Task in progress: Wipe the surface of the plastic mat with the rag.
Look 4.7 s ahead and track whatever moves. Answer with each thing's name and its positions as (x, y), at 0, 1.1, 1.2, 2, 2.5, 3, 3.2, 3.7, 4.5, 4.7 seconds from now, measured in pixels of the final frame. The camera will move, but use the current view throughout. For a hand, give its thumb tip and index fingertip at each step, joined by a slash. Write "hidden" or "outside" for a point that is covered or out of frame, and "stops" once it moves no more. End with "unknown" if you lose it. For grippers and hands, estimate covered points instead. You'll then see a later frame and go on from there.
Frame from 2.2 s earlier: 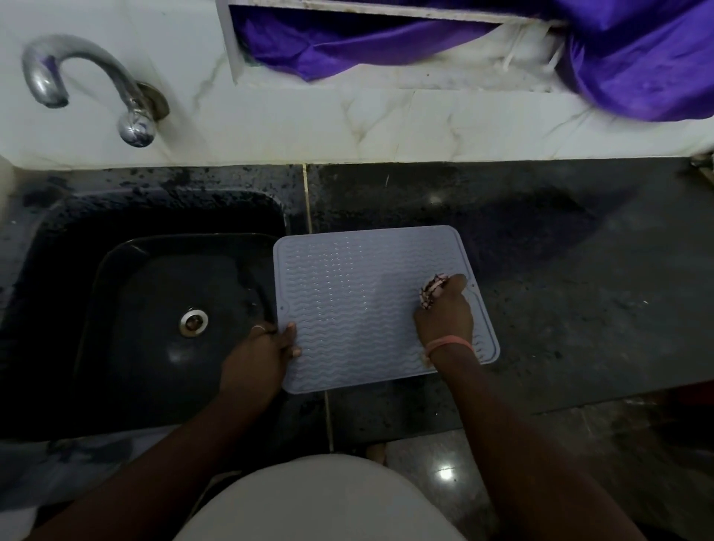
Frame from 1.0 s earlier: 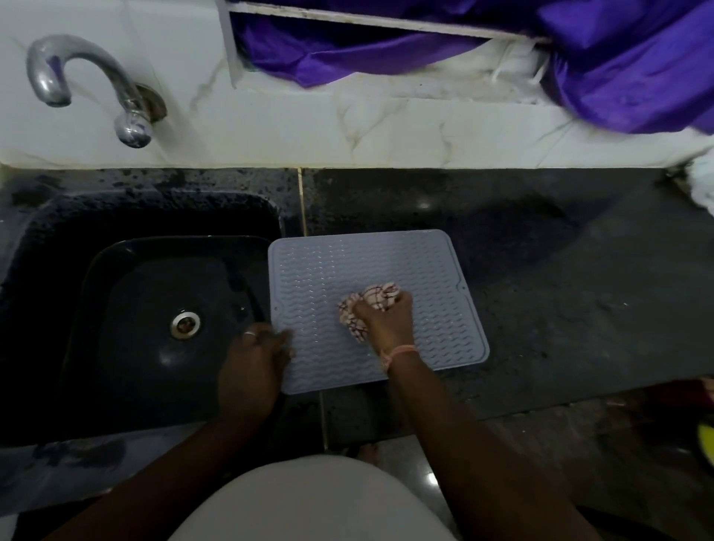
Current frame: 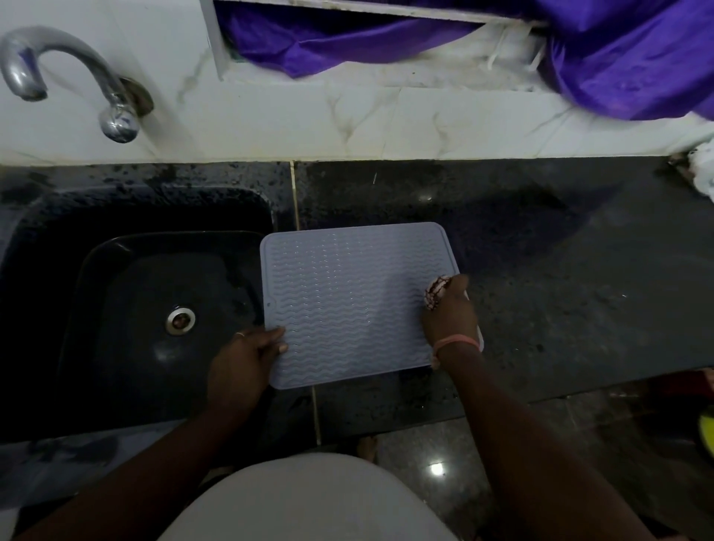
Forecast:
checkered rag: (436, 291) (284, 313) (273, 322) (469, 308) (471, 300) (428, 304) (399, 310) (348, 323) (436, 304) (412, 308)
left hand: (283, 345)/(282, 330) (274, 342)/(280, 335) (269, 349)/(277, 353) (283, 347)/(275, 332) (286, 354)/(272, 338) (290, 350)/(280, 337) (290, 350)/(282, 342) (289, 350)/(282, 346) (289, 350)/(281, 339) (289, 350)/(280, 338)
right hand: (429, 307)/(455, 281) (273, 335)/(291, 301) (264, 340)/(278, 306) (450, 312)/(478, 302) (458, 308)/(478, 295) (421, 315)/(430, 302) (389, 323)/(405, 305) (333, 326)/(347, 312) (432, 308)/(448, 302) (412, 318)/(427, 304)

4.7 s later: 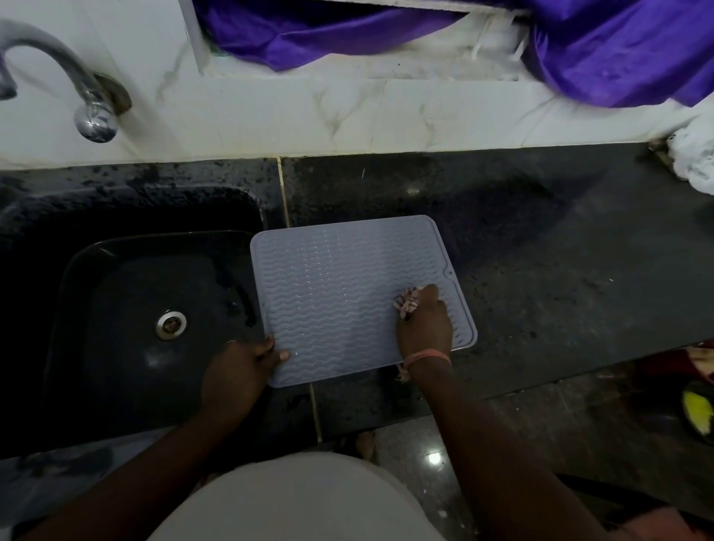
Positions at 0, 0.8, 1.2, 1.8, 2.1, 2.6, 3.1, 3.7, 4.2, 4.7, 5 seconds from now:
checkered rag: (407, 301) (452, 295) (395, 318) (335, 320) (464, 297) (377, 316) (289, 329) (475, 313) (444, 329) (392, 346) (357, 349)
left hand: (285, 349)/(275, 338) (273, 360)/(267, 335) (276, 355)/(268, 332) (274, 359)/(268, 336) (275, 362)/(274, 360) (275, 361)/(276, 360) (272, 360)/(264, 356) (276, 360)/(269, 347) stops
right hand: (407, 311)/(421, 296) (445, 301)/(452, 288) (392, 329)/(402, 305) (317, 331)/(328, 308) (457, 301)/(468, 292) (367, 330)/(385, 302) (275, 347)/(281, 319) (470, 306)/(472, 306) (444, 311)/(448, 317) (392, 325)/(395, 336) (355, 330)/(361, 341)

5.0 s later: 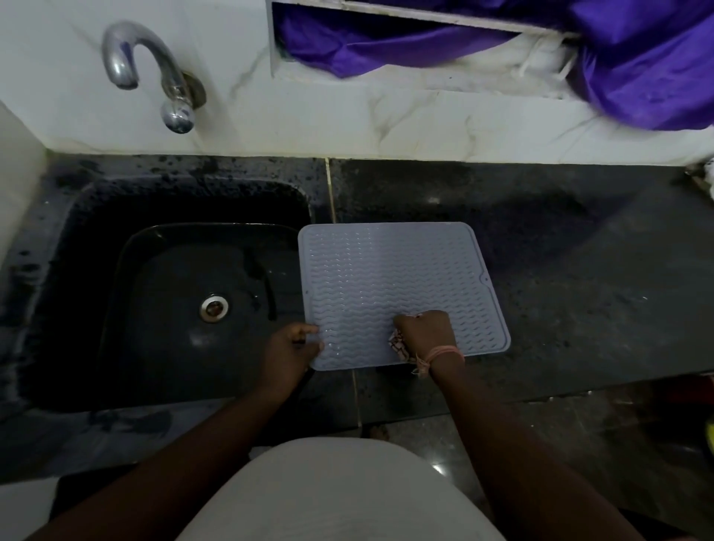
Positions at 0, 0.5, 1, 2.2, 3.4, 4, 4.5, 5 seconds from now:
checkered rag: (399, 341) (344, 348) (300, 355) (519, 318) (395, 353) (335, 363) (395, 333) (495, 327)
left hand: (320, 346)/(318, 334) (322, 348)/(307, 322) (301, 345)/(307, 332) (317, 331)/(321, 331) (315, 351)/(314, 339) (306, 357)/(315, 336) (306, 358)/(316, 339) (319, 359)/(317, 341)
right hand: (397, 323)/(405, 333) (337, 329)/(346, 340) (289, 333)/(291, 340) (521, 306)/(507, 313) (398, 329)/(400, 334) (331, 336)/(333, 340) (400, 318)/(396, 317) (491, 324)/(496, 328)

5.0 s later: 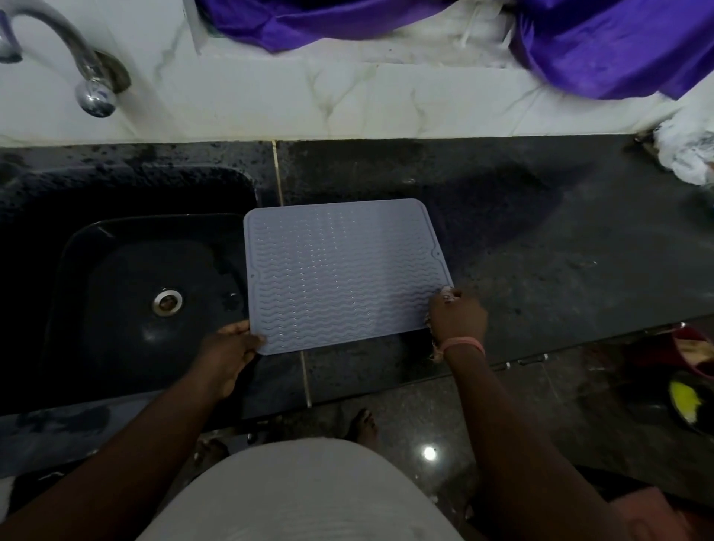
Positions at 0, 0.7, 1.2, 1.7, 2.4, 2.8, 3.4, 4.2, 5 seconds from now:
checkered rag: (444, 299) (358, 317) (281, 338) (254, 351) (439, 301) (381, 321) (276, 342) (435, 320) (374, 318)
left hand: (266, 343)/(266, 326) (264, 343)/(266, 325) (257, 338)/(264, 326) (251, 333)/(268, 328) (259, 339)/(266, 323) (255, 340)/(264, 326) (251, 345)/(266, 327) (260, 343)/(266, 328) (260, 343)/(267, 329)
right hand: (439, 296)/(446, 300) (353, 305)/(362, 311) (276, 328)/(282, 322) (246, 329)/(251, 328) (436, 292)/(439, 298) (387, 300)/(390, 310) (267, 336)/(279, 334) (447, 297)/(446, 307) (366, 320)/(377, 321)

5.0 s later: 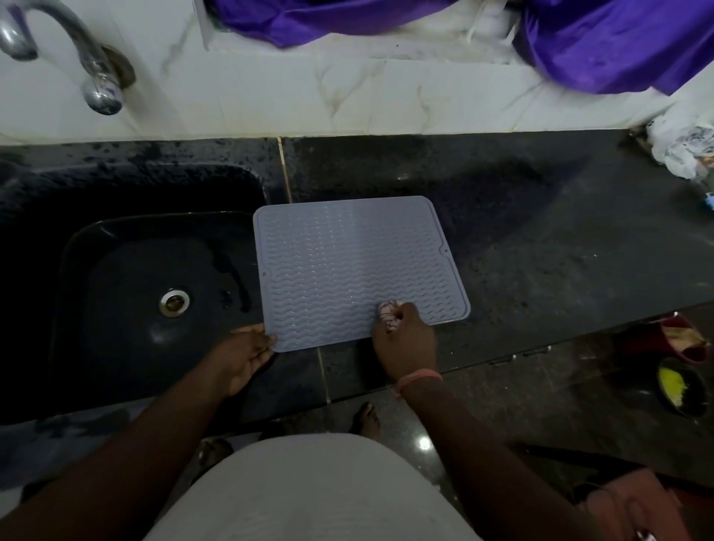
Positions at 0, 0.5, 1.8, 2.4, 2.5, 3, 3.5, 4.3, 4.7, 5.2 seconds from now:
checkered rag: (389, 315) (289, 337) (337, 332) (449, 250) (445, 233) (263, 250) (360, 198) (361, 222) (405, 200) (271, 230)
left hand: (276, 341)/(280, 328) (269, 340)/(282, 326) (276, 339)/(280, 328) (278, 291)/(269, 242) (280, 290)/(266, 239) (262, 259)/(275, 263) (257, 237)/(267, 223) (269, 234)/(267, 227) (258, 244)/(257, 236) (256, 241)/(267, 235)
right hand: (382, 317)/(393, 318) (276, 347)/(288, 339) (336, 319)/(346, 324) (447, 242)/(443, 253) (438, 235)/(441, 243) (273, 238)/(274, 245) (347, 211)/(357, 200) (360, 234)/(372, 198) (404, 203)/(420, 197) (262, 229)/(271, 229)

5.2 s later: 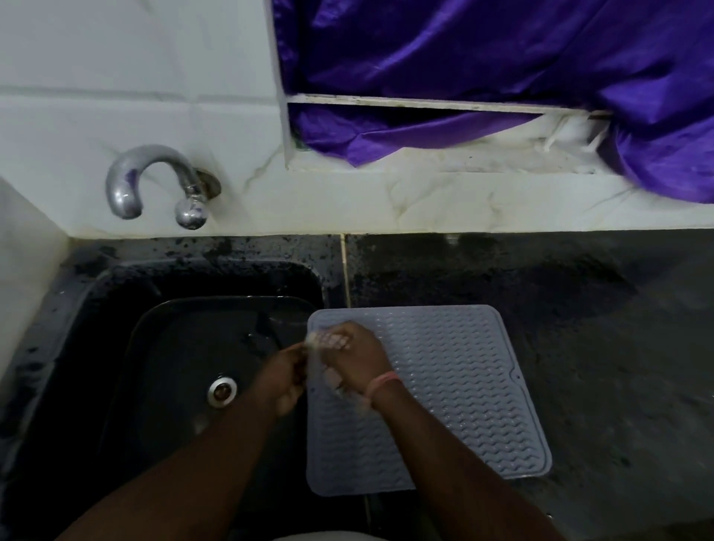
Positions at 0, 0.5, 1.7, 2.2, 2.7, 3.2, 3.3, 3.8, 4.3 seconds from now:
checkered rag: (329, 348) (324, 306) (315, 426) (316, 461) (314, 452) (318, 435) (310, 461) (413, 508) (461, 502)
left hand: (312, 351)/(324, 346) (288, 322)/(320, 325) (245, 378)/(304, 378) (239, 411)/(303, 414) (241, 419)/(307, 424) (243, 422)/(308, 425) (246, 419)/(309, 424) (311, 442)/(321, 446) (317, 430)/(321, 415)
right hand: (320, 347)/(329, 346) (322, 322)/(322, 311) (315, 426)/(319, 413) (315, 461)/(321, 445) (313, 455)/(321, 441) (313, 437)/(320, 426) (309, 466)/(318, 456) (414, 487)/(426, 491) (474, 475)/(478, 488)

